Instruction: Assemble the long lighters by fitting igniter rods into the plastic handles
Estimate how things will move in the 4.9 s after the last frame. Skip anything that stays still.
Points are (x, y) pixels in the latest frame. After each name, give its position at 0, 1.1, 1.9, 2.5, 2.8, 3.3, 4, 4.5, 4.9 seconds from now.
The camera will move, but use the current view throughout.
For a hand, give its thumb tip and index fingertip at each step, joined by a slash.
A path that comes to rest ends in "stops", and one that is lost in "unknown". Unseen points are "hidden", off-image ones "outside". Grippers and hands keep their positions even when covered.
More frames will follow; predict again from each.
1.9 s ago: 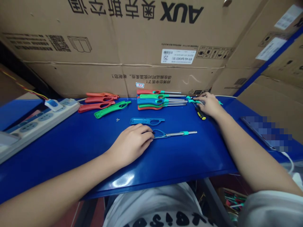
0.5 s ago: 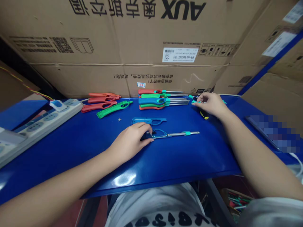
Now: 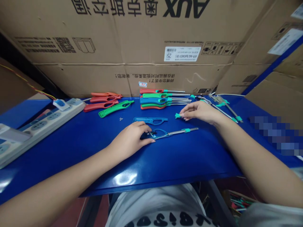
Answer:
blue lighter body with metal rod: (163, 134) (161, 137) stops
small teal plastic trigger: (178, 115) (160, 134) (158, 135) (159, 135) (159, 135) (158, 135) (158, 137) (157, 139) (158, 140)
left hand: (153, 140)/(152, 133) (156, 143)/(155, 135) (156, 144)/(154, 136) (156, 144)/(154, 136) (156, 144)/(155, 136) (156, 144)/(154, 137) (157, 145)/(155, 135) (158, 141)/(155, 142) (158, 143)/(156, 145)
right hand: (179, 117)/(181, 115) (167, 133)/(165, 136) (165, 136)/(165, 138) (168, 135)/(166, 138) (170, 136)/(165, 138) (169, 135)/(165, 138) (165, 138)/(166, 141) (162, 143)/(163, 136) (163, 144)/(157, 136)

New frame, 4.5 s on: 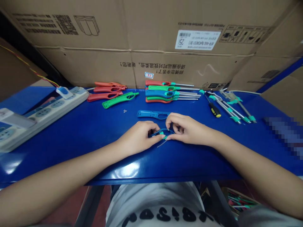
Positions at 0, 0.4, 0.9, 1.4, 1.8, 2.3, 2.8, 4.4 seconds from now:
blue lighter body with metal rod: (165, 132) (166, 133) (166, 132) (166, 132) (166, 131) (168, 131) (167, 132) (173, 130)
small teal plastic trigger: (162, 134) (163, 135) (164, 134) (163, 132) (164, 130) (165, 128) stops
left hand: (163, 136)/(160, 138) (162, 138)/(160, 140) (159, 138)/(164, 135) (159, 137)/(164, 132) (161, 139)/(166, 127) (164, 142)/(166, 123) (159, 136)/(164, 123) (157, 134)/(163, 125)
right hand: (167, 139)/(168, 131) (168, 140)/(162, 131) (170, 137)/(164, 132) (169, 137)/(163, 130) (170, 135)/(164, 128) (170, 131)/(165, 123) (169, 129)/(171, 128) (170, 122)/(175, 122)

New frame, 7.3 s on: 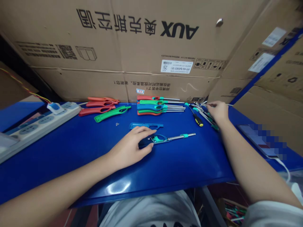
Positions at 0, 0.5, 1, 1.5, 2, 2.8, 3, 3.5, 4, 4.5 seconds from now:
blue lighter body with metal rod: (162, 140) (158, 141) (155, 143) (158, 141) stops
clear lighter fuel tank: hidden (148, 127) (146, 131) (145, 134) (145, 136) (145, 137) (145, 137) (145, 137) (146, 139) (146, 140)
left hand: (153, 144)/(159, 132) (154, 128)/(156, 129) (154, 134)/(152, 134) (153, 135)/(155, 133) (154, 136)/(155, 136) (154, 136)/(155, 137) (155, 137)/(156, 137) (155, 137)/(156, 137) (155, 139)/(156, 139) (156, 140)/(158, 140)

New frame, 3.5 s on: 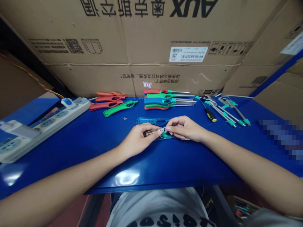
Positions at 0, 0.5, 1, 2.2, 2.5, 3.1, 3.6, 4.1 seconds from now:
clear lighter fuel tank: (153, 132) (154, 133) (154, 134) (154, 133) (155, 132) (150, 136) (150, 136) (151, 138)
left hand: (163, 132)/(164, 132) (163, 134)/(164, 134) (164, 135)/(166, 135) (163, 134)/(163, 133) (162, 134)/(162, 131) (157, 137)/(155, 137) (157, 138)/(158, 139) (155, 142)/(155, 138)

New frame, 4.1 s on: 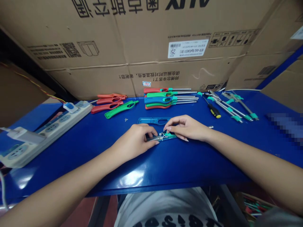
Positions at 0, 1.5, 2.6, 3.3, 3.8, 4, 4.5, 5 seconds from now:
left hand: (157, 142)/(158, 138) (158, 139)/(160, 140) (160, 141)/(165, 140) (160, 140)/(170, 138) stops
right hand: (164, 129)/(165, 131) (169, 141)/(164, 140) (176, 137)/(174, 137) (177, 134)/(173, 135) (178, 133)/(174, 135) (178, 133)/(176, 136) (179, 134)/(176, 136) (178, 123)/(166, 122)

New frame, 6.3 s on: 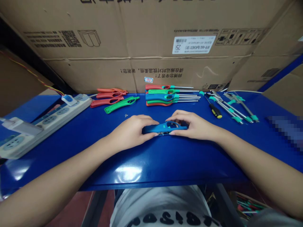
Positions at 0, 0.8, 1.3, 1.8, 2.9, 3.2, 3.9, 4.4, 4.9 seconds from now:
blue lighter body with metal rod: (169, 132) (169, 132) (169, 128) (169, 122) (169, 126) (169, 125) (165, 118) (168, 122) (168, 124)
blue handle cover shell: (162, 128) (163, 130) (163, 126) (163, 121) (162, 125) (163, 124) (157, 119) (160, 122) (159, 124)
small teal plastic trigger: (173, 125) (170, 128) hidden hidden hidden hidden hidden hidden (162, 126)
left hand: (158, 134)/(162, 126) (157, 136)/(159, 130) (161, 132)/(157, 129) (158, 128)/(157, 121) (162, 132)/(160, 125) (162, 132)/(161, 125) (155, 124)/(153, 123) (159, 128)/(158, 126) (159, 127)/(155, 135)
right hand: (172, 134)/(165, 122) (172, 136)/(167, 126) (173, 130)/(172, 126) (175, 123)/(175, 121) (173, 129)/(172, 126) (175, 126)/(173, 125) (182, 116)/(180, 114) (176, 123)/(172, 121) (177, 123)/(174, 123)

